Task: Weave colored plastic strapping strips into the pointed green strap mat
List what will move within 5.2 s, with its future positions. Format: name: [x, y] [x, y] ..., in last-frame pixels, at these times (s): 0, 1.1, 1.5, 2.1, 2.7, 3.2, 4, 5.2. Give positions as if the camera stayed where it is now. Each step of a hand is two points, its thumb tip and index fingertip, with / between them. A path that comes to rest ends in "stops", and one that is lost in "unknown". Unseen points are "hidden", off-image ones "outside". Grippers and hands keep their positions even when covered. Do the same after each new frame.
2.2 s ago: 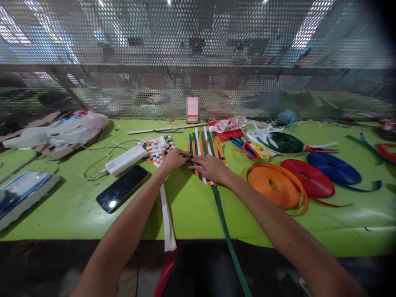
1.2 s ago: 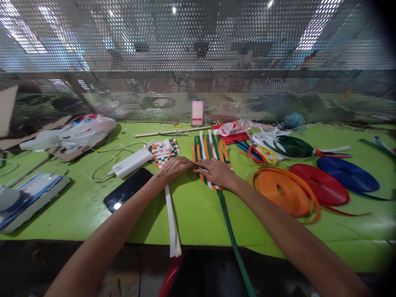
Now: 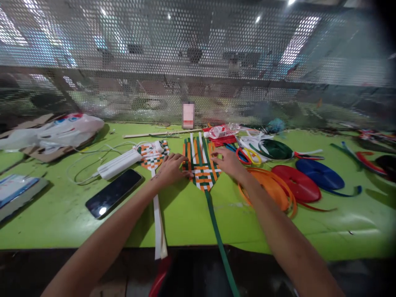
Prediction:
left hand: [190, 172]/[188, 162] [194, 175]/[186, 166] [194, 175]/[188, 165] [195, 173]/[189, 171] [194, 173]/[190, 171] [192, 171]/[192, 168] [192, 170]/[194, 167] [180, 172]/[194, 165]
right hand: [211, 159]/[209, 156] [213, 172]/[214, 165] [213, 172]/[214, 166] [213, 172]/[214, 164] [219, 163]/[220, 164] stops

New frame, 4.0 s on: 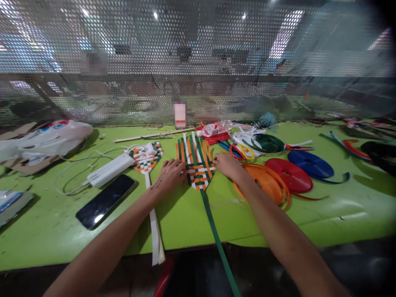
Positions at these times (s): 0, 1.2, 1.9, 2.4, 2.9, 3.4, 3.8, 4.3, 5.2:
orange strapping strip: hidden hidden hidden hidden hidden hidden hidden [207, 145] [177, 154]
coil of orange strapping: [265, 184] [265, 184] [265, 184] [256, 186] [252, 188] [244, 199] hidden hidden [250, 202]
left hand: [187, 170]/[188, 167] [175, 173]/[188, 165] [177, 172]/[189, 164] [176, 173]/[189, 164] [194, 171]/[194, 157] [158, 145]/[161, 141] [137, 135]/[138, 138] [131, 134]/[141, 139] [155, 141]/[150, 131]
right hand: [215, 161]/[214, 163] [216, 161]/[213, 163] [264, 167]/[258, 166] [248, 173]/[246, 166] [205, 159]/[203, 158] [223, 150]/[222, 155] [247, 133]/[238, 142] [223, 153]/[221, 155] [215, 166]/[220, 171]

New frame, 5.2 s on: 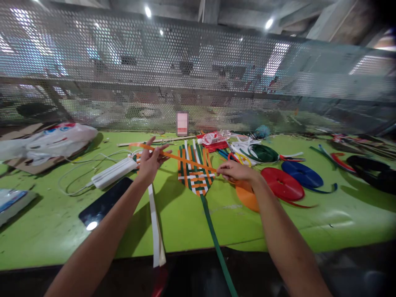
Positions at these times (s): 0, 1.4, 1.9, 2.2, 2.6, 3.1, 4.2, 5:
orange strapping strip: [181, 159] [161, 158] [162, 166] [149, 163] [143, 161] [139, 150] [132, 148] [132, 147]
coil of orange strapping: [249, 194] [248, 191] [260, 195] stops
red and yellow handled scissors: [239, 159] [239, 159] [239, 160] [242, 155] [247, 143] [239, 176] [199, 187] [194, 183]
left hand: [161, 146]/[156, 137] [147, 144]/[132, 133] [136, 137]/[134, 142] [133, 136]/[134, 140] [129, 140]/[139, 138] [113, 138]/[119, 132] [103, 139]/[107, 133] [104, 139]/[110, 131]
right hand: [215, 172]/[220, 177] [237, 156]/[239, 155] [237, 164]/[242, 166] [241, 157]/[241, 160] [238, 144]/[244, 147] [238, 166]/[215, 173] [209, 172]/[197, 187] [200, 172]/[190, 186]

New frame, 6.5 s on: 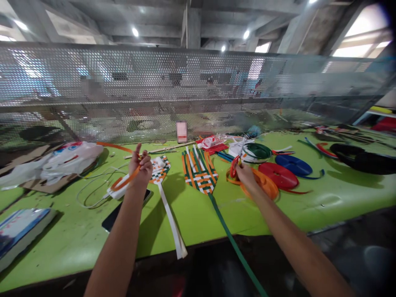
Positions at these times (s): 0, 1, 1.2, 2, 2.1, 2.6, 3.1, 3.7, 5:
orange strapping strip: [136, 160] [182, 178] [220, 159] [216, 158] [224, 154] [233, 161] [242, 150] [242, 156] [242, 162]
red and yellow handled scissors: [236, 166] [259, 155] stops
left hand: [136, 150]/[139, 143] [177, 166]/[168, 154] [188, 167]/[189, 165] [195, 171]/[193, 174] [195, 171]/[193, 174] [201, 162]/[201, 163] [217, 180]/[215, 171] stops

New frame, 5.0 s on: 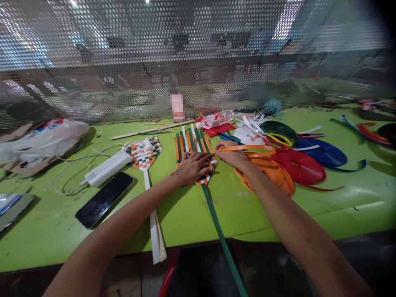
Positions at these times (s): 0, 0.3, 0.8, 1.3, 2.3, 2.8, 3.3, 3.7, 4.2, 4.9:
orange strapping strip: [249, 148] [249, 148] [249, 146] [249, 143] [250, 152] [246, 141] [247, 145] [249, 139] [251, 140] [244, 147]
right hand: [216, 151]/[216, 152] [214, 152]/[215, 153] [212, 153]/[214, 154] [215, 157]/[214, 156] [212, 156]/[213, 155] [217, 153]/[217, 156] [220, 156]/[218, 157] [224, 156]/[221, 155] [221, 156]/[220, 154] [212, 147]/[213, 153]

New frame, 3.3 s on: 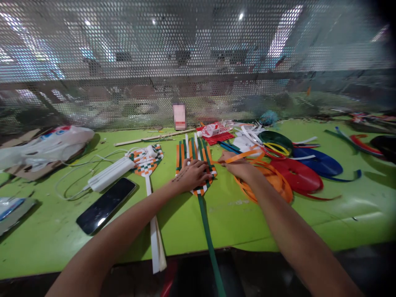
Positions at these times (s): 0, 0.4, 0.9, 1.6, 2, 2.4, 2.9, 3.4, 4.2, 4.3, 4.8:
right hand: [220, 164]/[218, 164] [224, 164]/[221, 163] [221, 164]/[220, 162] [212, 155]/[214, 161] [213, 158]/[215, 159] [213, 159]/[212, 158] [217, 160]/[214, 158] [214, 160]/[214, 161] [216, 158]/[218, 157] [216, 158]/[217, 158] [214, 158]/[214, 157]

